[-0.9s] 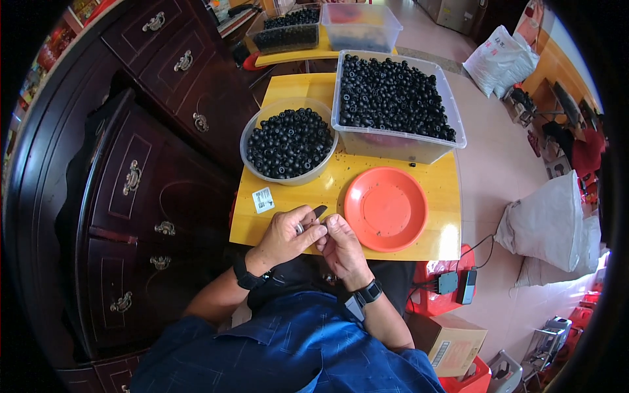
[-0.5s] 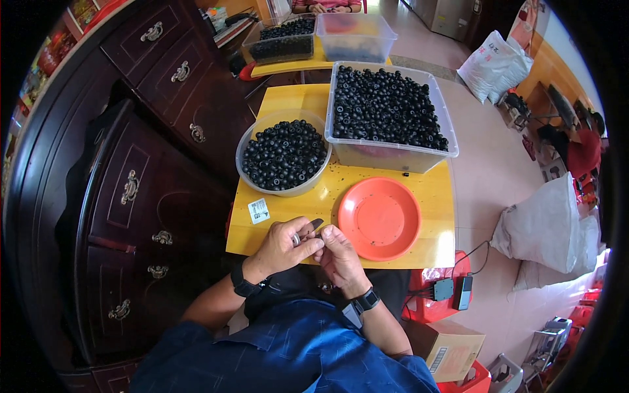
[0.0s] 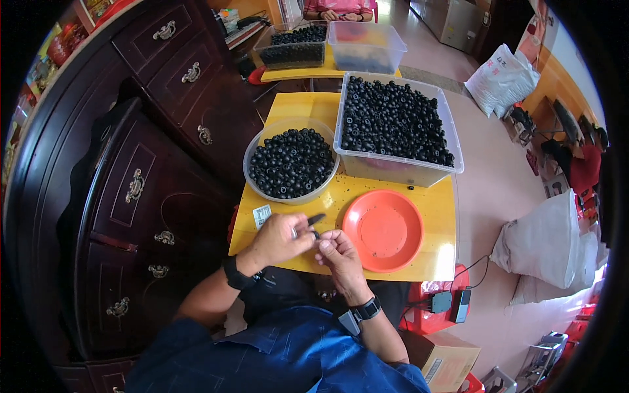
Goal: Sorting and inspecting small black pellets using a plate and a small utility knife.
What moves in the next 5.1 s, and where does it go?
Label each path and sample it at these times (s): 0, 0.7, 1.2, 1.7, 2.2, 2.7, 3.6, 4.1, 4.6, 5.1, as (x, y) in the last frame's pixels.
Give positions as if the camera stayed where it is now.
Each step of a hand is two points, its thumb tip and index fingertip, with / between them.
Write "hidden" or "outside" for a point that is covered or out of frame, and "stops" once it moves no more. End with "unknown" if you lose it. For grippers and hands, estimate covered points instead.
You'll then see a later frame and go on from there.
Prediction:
orange plastic plate: (382, 230) (382, 230) (384, 235) (397, 235) (379, 166) (363, 69) (359, 118) (368, 122) (380, 126) (381, 124)
small white-handled knife: (304, 225) (308, 236) (317, 227) (314, 233) stops
left hand: (312, 232)/(304, 231) (313, 243)/(312, 233) (323, 234)/(327, 221) (327, 232)/(330, 219) (338, 168)/(344, 149) (338, 61)/(338, 51) (339, 109)/(348, 111) (354, 115)/(358, 118) (373, 118)/(374, 124) (373, 121)/(377, 126)
right hand: (325, 240)/(323, 239) (416, 235)/(427, 230) (418, 237)/(418, 241) (432, 237)/(429, 240) (437, 177)/(432, 177) (427, 150)/(438, 139) (404, 142)/(421, 140) (400, 136)/(418, 134) (395, 129)/(416, 127) (387, 120)/(406, 116)

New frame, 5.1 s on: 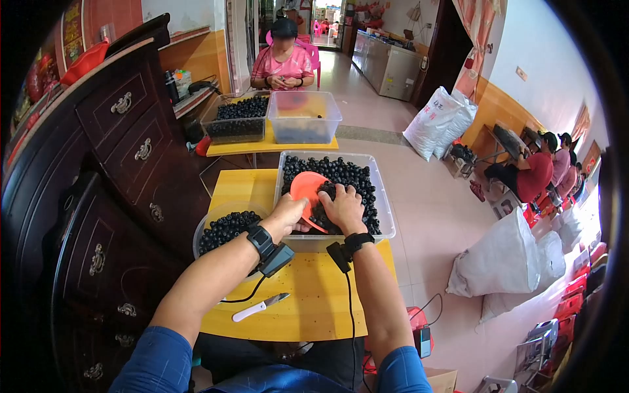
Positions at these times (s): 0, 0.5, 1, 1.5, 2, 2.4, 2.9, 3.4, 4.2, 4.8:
orange plastic plate: (313, 200) (309, 201) (310, 195) (302, 231) (290, 289) (302, 301) (310, 294) stops
heap of black pellets: (329, 206) (311, 199) (314, 194) (309, 227) (297, 286) (307, 298) (315, 291) stops
single black pellet: hidden (316, 294) (316, 294) (316, 294) (350, 291) (365, 290) (377, 288) (369, 283) (358, 282) hidden
left hand: (307, 197)/(311, 201) (294, 196)/(300, 199) (289, 194)/(298, 197) (260, 228)/(273, 225) (252, 288)/(262, 276) (271, 303)/(278, 295) (289, 299)/(293, 295) (285, 319)/(285, 305) (277, 338)/(283, 331) (253, 347)/(261, 345)
right hand: (320, 194)/(339, 186) (301, 188)/(317, 177) (332, 170)/(328, 159) (331, 291)/(338, 281) (321, 288)/(324, 281) (367, 293)/(370, 292) (384, 288)/(385, 281) (372, 289)/(375, 276) (362, 288)/(363, 279) (373, 284)/(377, 281)

